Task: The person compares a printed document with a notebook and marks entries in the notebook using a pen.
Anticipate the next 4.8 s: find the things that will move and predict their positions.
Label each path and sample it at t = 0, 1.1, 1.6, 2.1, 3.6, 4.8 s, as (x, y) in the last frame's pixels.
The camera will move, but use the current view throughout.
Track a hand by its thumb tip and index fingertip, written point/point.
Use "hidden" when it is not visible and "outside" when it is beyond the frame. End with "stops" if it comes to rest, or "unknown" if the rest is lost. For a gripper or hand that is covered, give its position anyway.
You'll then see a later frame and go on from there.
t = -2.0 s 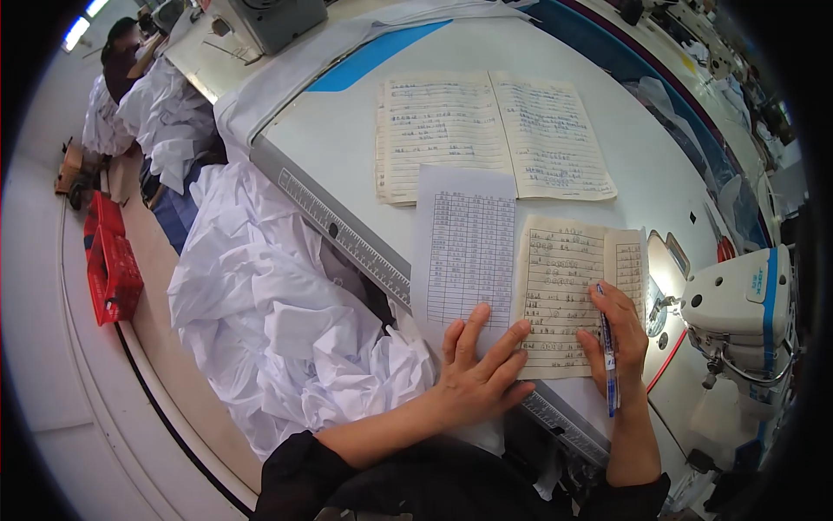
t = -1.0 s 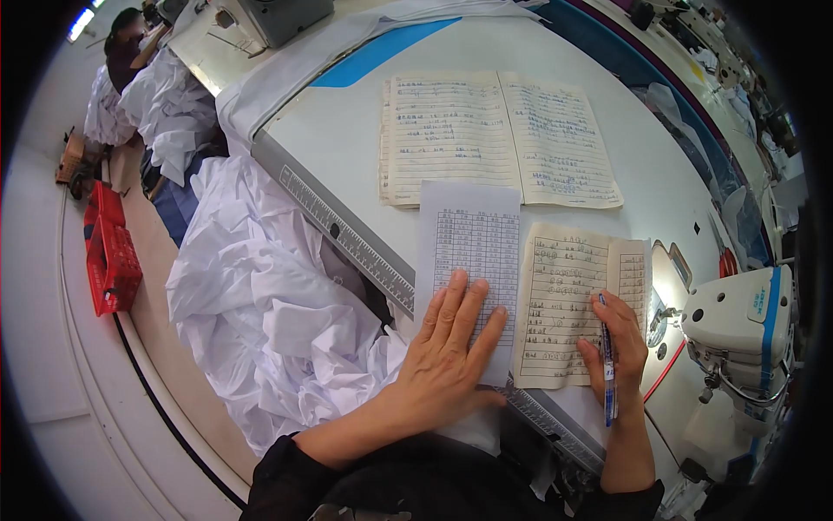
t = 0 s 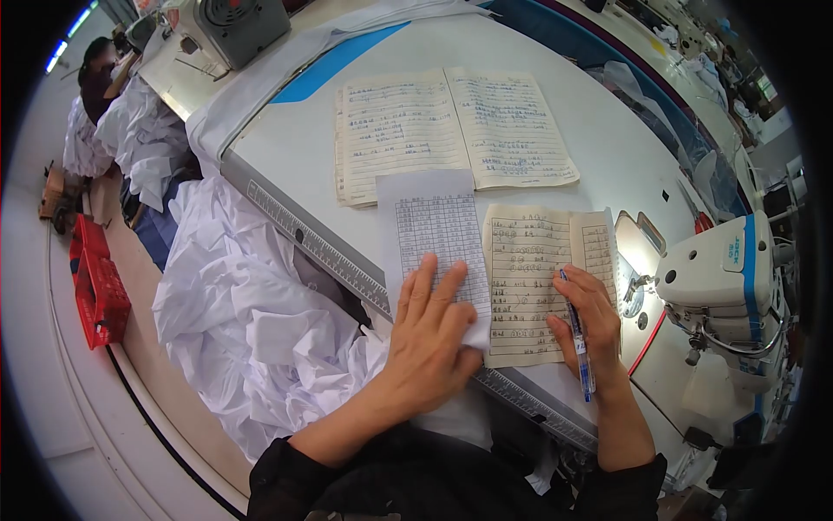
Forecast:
blue ballpoint pen: hidden (567, 345) (566, 345) (566, 345) (584, 338) (622, 325)
left hand: (467, 348)/(464, 318) (487, 336)/(488, 291) stops

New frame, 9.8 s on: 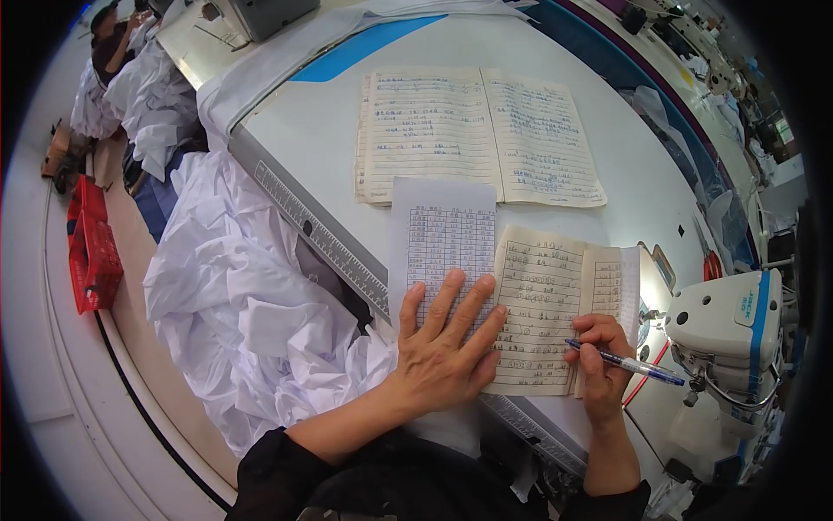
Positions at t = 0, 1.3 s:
blue ballpoint pen: (626, 362) (596, 375)
right hand: (584, 343)/(583, 337) (563, 347)/(569, 325)

